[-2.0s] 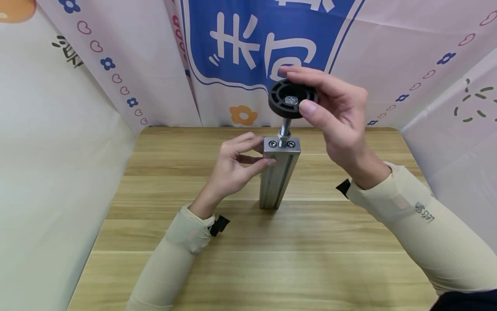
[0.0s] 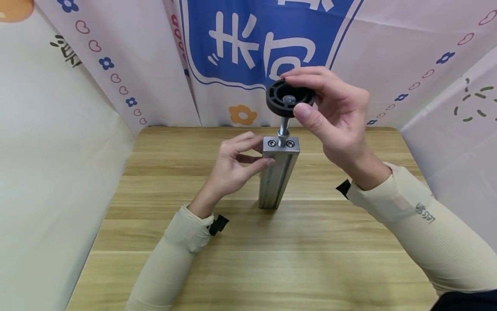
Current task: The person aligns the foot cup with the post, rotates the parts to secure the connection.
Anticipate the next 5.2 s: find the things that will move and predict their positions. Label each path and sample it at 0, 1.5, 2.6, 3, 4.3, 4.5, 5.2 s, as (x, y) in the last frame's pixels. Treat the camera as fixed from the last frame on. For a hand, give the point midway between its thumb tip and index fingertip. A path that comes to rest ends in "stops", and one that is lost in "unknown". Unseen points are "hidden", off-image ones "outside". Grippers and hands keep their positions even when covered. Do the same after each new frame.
right hand: (284, 94) (290, 98) (294, 98) (290, 96) (289, 98) (289, 98) (281, 106)

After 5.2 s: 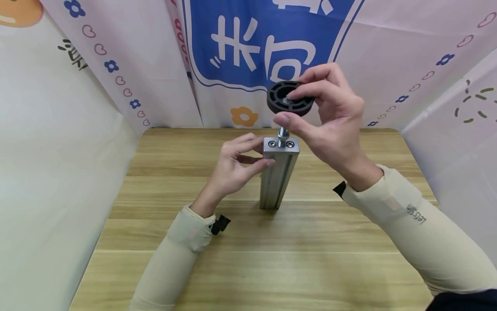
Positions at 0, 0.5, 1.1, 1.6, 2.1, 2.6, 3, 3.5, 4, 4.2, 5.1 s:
right hand: (280, 108) (290, 96) (286, 90) (281, 99) (289, 96) (281, 97) (285, 98) (289, 97) (284, 96) (281, 97) (287, 97)

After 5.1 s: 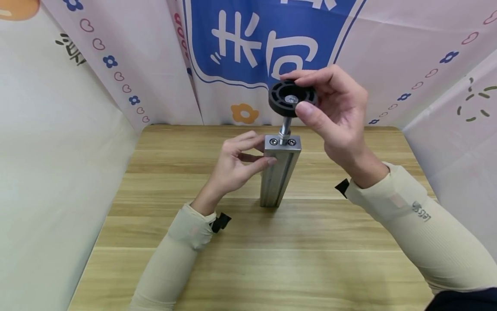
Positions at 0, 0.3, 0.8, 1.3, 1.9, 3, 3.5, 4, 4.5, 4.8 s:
right hand: (290, 95) (288, 94) (281, 99) (290, 96) (290, 95) (295, 97) (294, 98) (281, 95) (290, 97) (295, 98)

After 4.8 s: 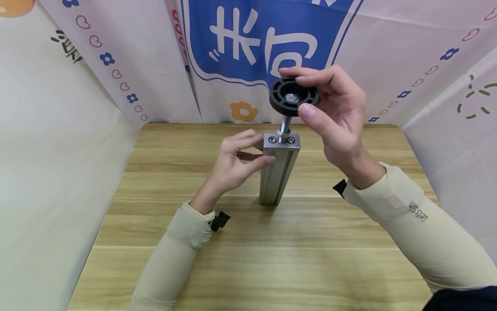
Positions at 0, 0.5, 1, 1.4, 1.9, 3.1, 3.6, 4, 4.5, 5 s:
right hand: (293, 96) (288, 91) (284, 93) (290, 94) (284, 95) (290, 96) (280, 103) (289, 96) (288, 91) (278, 97)

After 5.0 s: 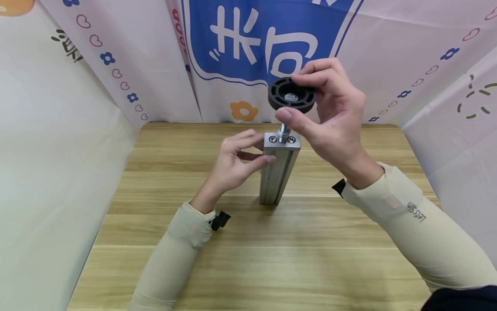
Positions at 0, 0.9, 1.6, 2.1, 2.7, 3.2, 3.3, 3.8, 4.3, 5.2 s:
right hand: (279, 96) (290, 96) (286, 93) (290, 98) (287, 93) (286, 92) (289, 94) (288, 96) (279, 95) (291, 96)

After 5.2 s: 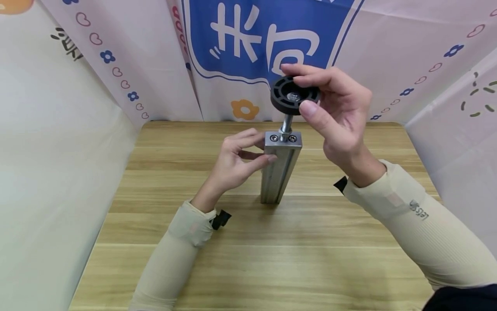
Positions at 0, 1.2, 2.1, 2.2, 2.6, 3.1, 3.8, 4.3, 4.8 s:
right hand: (292, 95) (289, 90) (285, 91) (283, 93) (282, 95) (288, 95) (281, 95) (291, 92) (290, 96)

